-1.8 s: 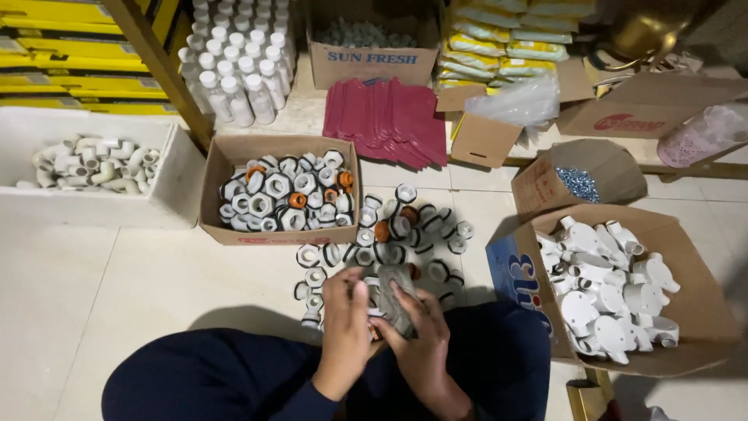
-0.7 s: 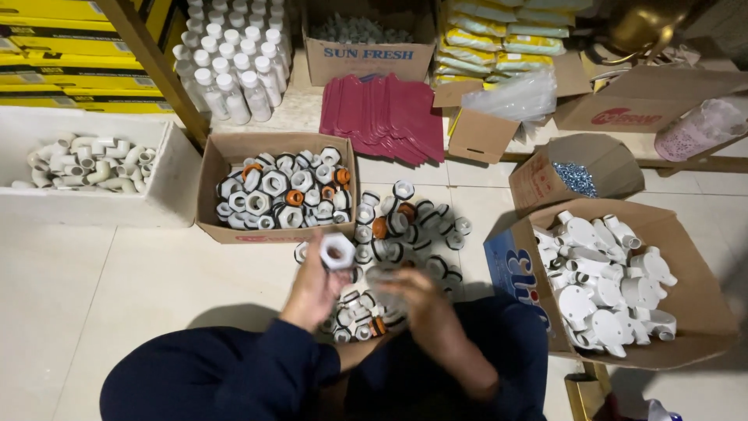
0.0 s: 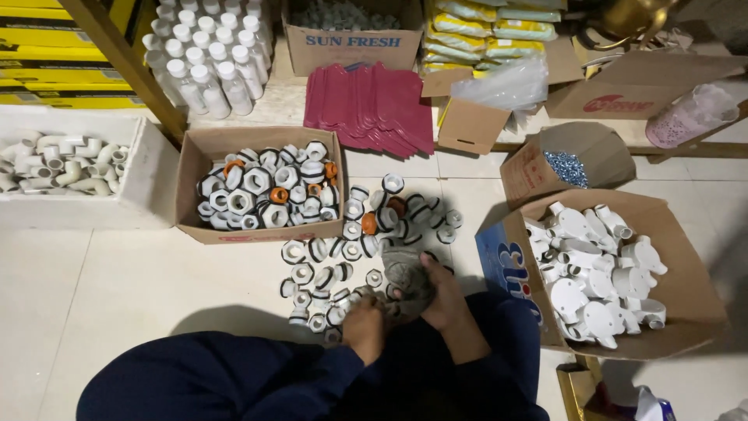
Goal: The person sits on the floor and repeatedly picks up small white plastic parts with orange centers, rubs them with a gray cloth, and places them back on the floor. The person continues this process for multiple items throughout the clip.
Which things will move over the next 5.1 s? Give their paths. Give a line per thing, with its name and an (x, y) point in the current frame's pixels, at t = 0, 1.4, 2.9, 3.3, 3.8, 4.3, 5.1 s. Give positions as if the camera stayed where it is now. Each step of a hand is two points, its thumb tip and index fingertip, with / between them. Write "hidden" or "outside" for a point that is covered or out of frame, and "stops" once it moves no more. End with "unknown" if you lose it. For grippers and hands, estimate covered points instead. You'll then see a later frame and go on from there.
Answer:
gray cloth: (406, 284) (376, 293) (360, 327) (378, 277) (400, 273) (398, 276) (399, 266)
large white hexagonal fitting: (363, 297) (361, 297) (333, 291) (340, 287) hidden hidden hidden
white fitting with black ring: hidden hidden hidden hidden (323, 278) (333, 273) (345, 272)
left hand: (380, 313)/(378, 308) (345, 274)/(370, 282) (320, 261)/(326, 296) (328, 260)/(354, 297) (303, 227)/(310, 237) (336, 270)/(333, 275) (324, 261)/(341, 252)
right hand: (420, 254)/(399, 256) (376, 310)/(370, 287) (379, 345)/(362, 343) (394, 295)/(370, 284) (401, 270)/(405, 261) (389, 267)/(397, 262) (409, 281)/(394, 268)

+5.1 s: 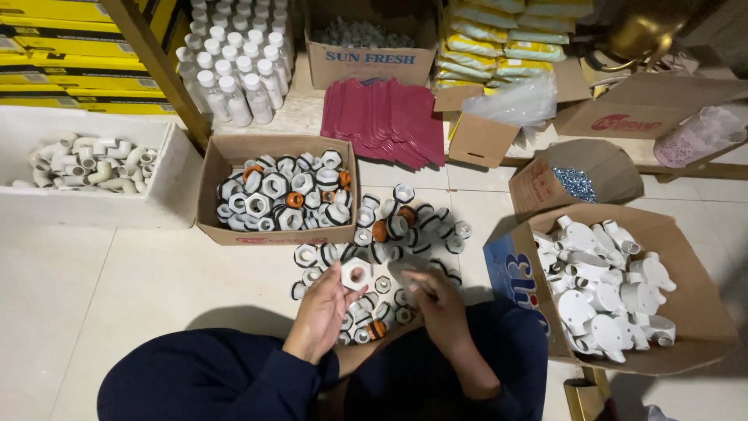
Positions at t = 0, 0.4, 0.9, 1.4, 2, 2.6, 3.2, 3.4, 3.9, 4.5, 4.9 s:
gray cloth: (408, 272) (396, 290) (371, 294) (372, 310) (404, 299) (406, 296) (399, 296) (394, 309) (383, 291) (381, 284) (407, 285)
white fitting with black ring: (356, 275) (374, 284) (351, 275) (333, 267) hidden hidden hidden hidden hidden hidden hidden
white fitting with black ring: (299, 290) (299, 290) (299, 290) hidden hidden (342, 280) (382, 288) (380, 286) (362, 303) (360, 300) (296, 241)
left hand: (336, 264)/(352, 256) (367, 280)/(387, 287) (343, 268)/(366, 305) (311, 253)/(339, 275) (295, 284)/(290, 275) (335, 280)/(335, 274) (373, 296)/(375, 279) (366, 287)/(364, 267) (345, 288)/(360, 284) (345, 276)/(361, 311) (278, 226)/(301, 235)
right hand: (417, 287)/(403, 274) (379, 302)/(389, 275) (369, 327)/(357, 300) (379, 323)/(373, 312) (417, 275)/(401, 275) (423, 273)/(410, 276) (404, 313)/(402, 285) (386, 299)/(391, 274) (390, 318)/(380, 305) (394, 316)/(377, 294) (417, 297)/(405, 284)

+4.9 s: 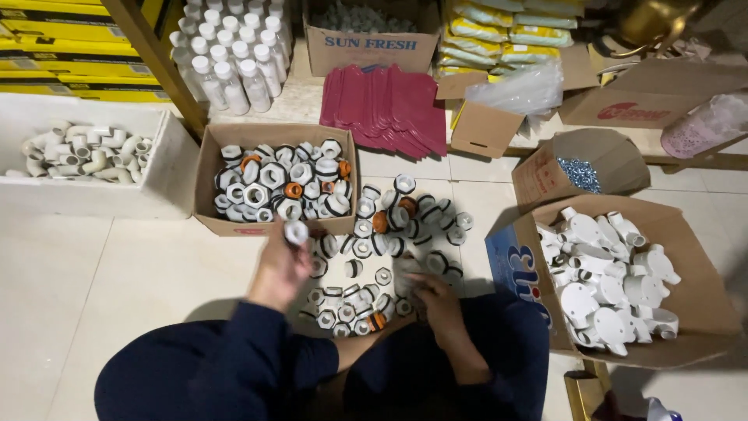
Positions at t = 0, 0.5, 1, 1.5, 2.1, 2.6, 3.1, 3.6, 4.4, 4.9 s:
gray cloth: (408, 277) (410, 277) (408, 276) (372, 286) (366, 307) (390, 291) (401, 303) (409, 301) (407, 302) (374, 283)
white fitting with black ring: (316, 297) (316, 297) (321, 290) (353, 287) (360, 297) (363, 296) (257, 178) hidden hidden hidden
white fitting with black ring: hidden hidden hidden hidden hidden hidden (332, 317) (327, 303) (321, 289) (339, 286)
left hand: (278, 217)/(300, 226) (313, 273)/(310, 269) (329, 295)/(320, 297) (345, 274)/(355, 292) (348, 272)/(367, 285) (351, 267)/(361, 306) (252, 182)/(263, 184) (333, 311)/(325, 300) (336, 295)/(326, 296) (361, 265)/(370, 287)
right hand: (418, 289)/(406, 276) (415, 271)/(418, 265) (421, 281)/(416, 268) (388, 303)/(366, 291) (384, 326)/(365, 316) (410, 299)/(387, 282) (414, 277)/(389, 278) (412, 281)/(406, 265) (403, 284)/(402, 285) (369, 308)/(362, 287)

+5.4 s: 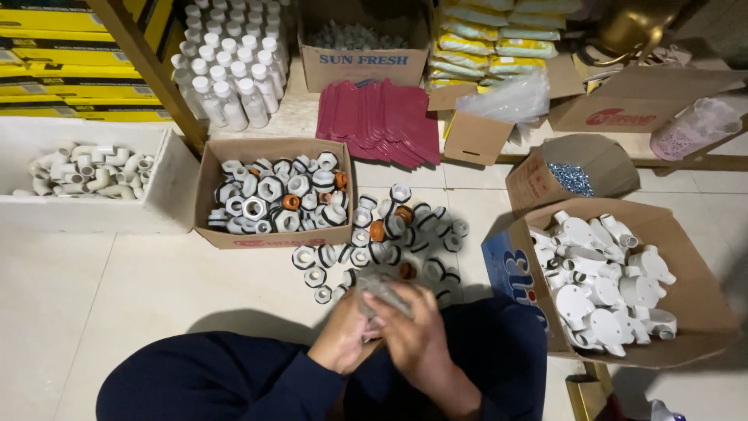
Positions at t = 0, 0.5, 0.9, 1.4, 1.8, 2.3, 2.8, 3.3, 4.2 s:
gray cloth: (380, 295) (404, 315) (413, 302) (399, 300) (397, 280) (427, 293) (420, 285) (366, 296) (387, 279)
white fitting with black ring: (361, 287) (398, 278) (381, 282) (367, 285) (334, 258) hidden hidden hidden hidden
white fitting with black ring: hidden hidden hidden hidden hidden (335, 293) (339, 293) (351, 292) (361, 283)
left hand: (369, 271)/(384, 287) (380, 279)/(393, 266) (374, 282)/(382, 287) (352, 278)/(375, 280) (320, 252)/(341, 246) (342, 275)/(322, 294) (347, 294)/(348, 311) (348, 274)/(364, 294) (370, 298)/(366, 284)
right hand: (383, 317)/(370, 297) (405, 293)/(401, 273) (396, 297)/(403, 294) (412, 305)/(408, 300) (425, 292)/(390, 283) (426, 272)/(431, 264) (426, 280)/(423, 264) (382, 310)/(368, 297) (404, 294)/(382, 279)

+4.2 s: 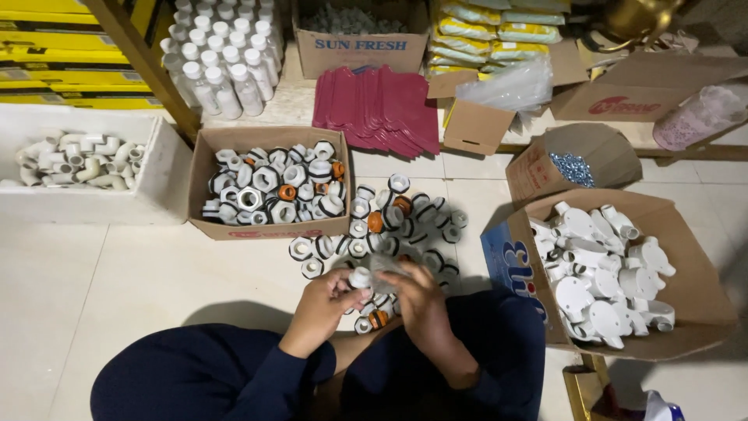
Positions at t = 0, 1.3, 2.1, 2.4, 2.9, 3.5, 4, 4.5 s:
gray cloth: (387, 274) (411, 274) (408, 270) (407, 267) (410, 269) (378, 284) (387, 300) (379, 298)
white fitting with black ring: hidden hidden (328, 299) (333, 299) (331, 294) (368, 292) stops
left hand: (370, 293)/(365, 279) (325, 308)/(318, 314) (326, 296)/(326, 301) (339, 297)/(330, 298) (339, 290)/(334, 296) (361, 290)/(366, 287) (370, 302)/(365, 302) (358, 304)/(363, 293)
right hand: (404, 288)/(381, 274) (418, 267)/(410, 254) (415, 278)/(403, 260) (413, 275)/(403, 259) (414, 278)/(403, 263) (379, 291)/(371, 282) (373, 304)/(372, 302) (379, 297)/(363, 286)

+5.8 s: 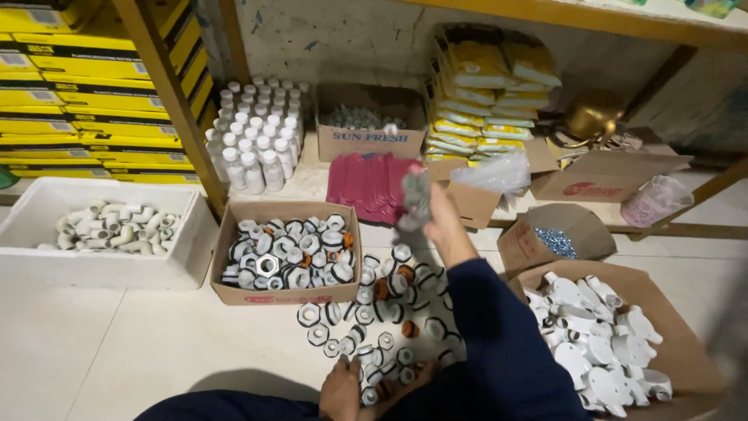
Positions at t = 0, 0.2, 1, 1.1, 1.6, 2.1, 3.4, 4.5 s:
gray cloth: (415, 201) (394, 308) (365, 346) (379, 348) (394, 345) (403, 376) (404, 340) (375, 331)
white fitting with black ring: hidden hidden (325, 335) (325, 335) (325, 335) (325, 335) (310, 337) (362, 335)
left hand: (356, 372)/(357, 356) (353, 373)/(352, 357) (351, 335)/(365, 348) (351, 334)/(363, 354) (375, 338)/(375, 355) (396, 356)/(385, 330) (344, 359)/(335, 333) (351, 321)/(358, 351)
right hand: (414, 169)/(409, 180) (398, 286)/(388, 297) (375, 340)/(362, 331) (385, 336)/(377, 324) (375, 363)/(390, 351) (388, 344)/(382, 338) (400, 332)/(402, 322) (385, 352)/(373, 338)

